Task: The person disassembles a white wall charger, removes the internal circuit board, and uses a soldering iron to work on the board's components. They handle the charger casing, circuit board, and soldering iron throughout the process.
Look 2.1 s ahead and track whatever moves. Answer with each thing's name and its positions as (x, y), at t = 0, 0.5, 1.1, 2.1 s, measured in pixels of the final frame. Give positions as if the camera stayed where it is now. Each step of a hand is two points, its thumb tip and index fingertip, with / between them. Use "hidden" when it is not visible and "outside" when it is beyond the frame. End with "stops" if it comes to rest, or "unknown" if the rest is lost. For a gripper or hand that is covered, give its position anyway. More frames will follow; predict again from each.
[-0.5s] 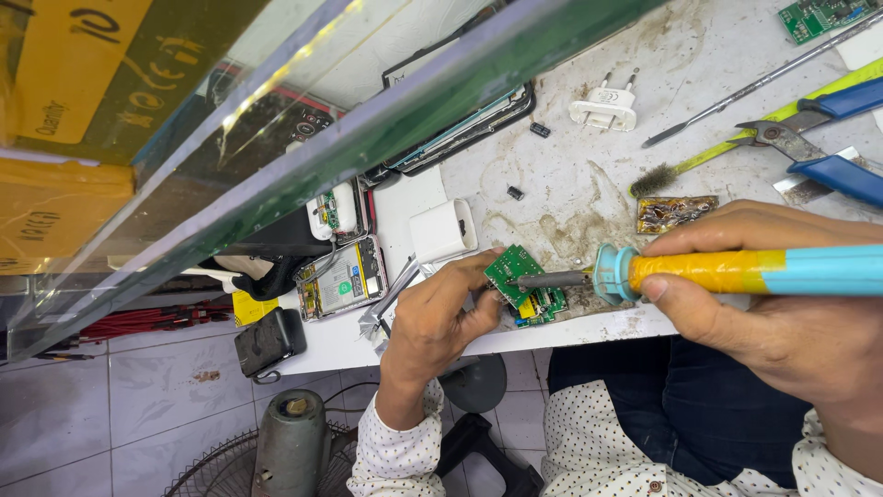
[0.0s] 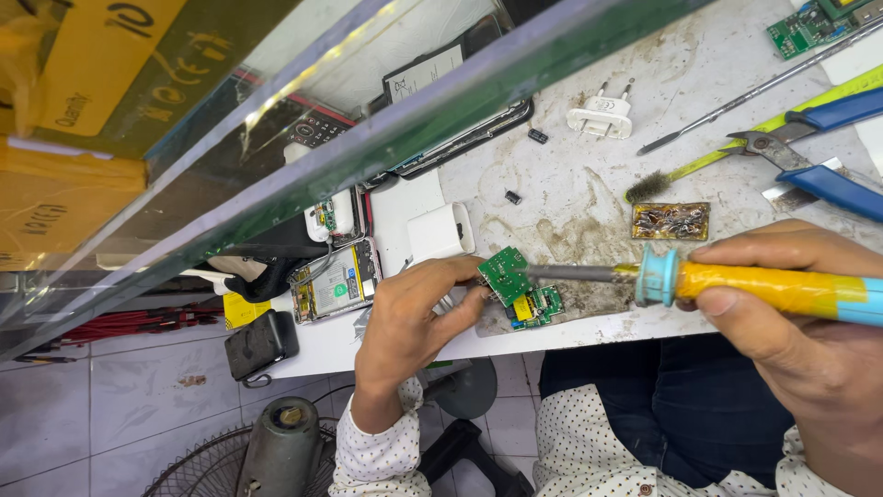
blue and yellow soldering iron: (756, 289) hidden outside outside
small green circuit board with USB ports: (506, 275) (520, 243) (518, 246) (543, 193)
left hand: (486, 292)/(478, 269) (505, 252)/(502, 230) (503, 245)/(499, 237) (463, 321)/(457, 309)

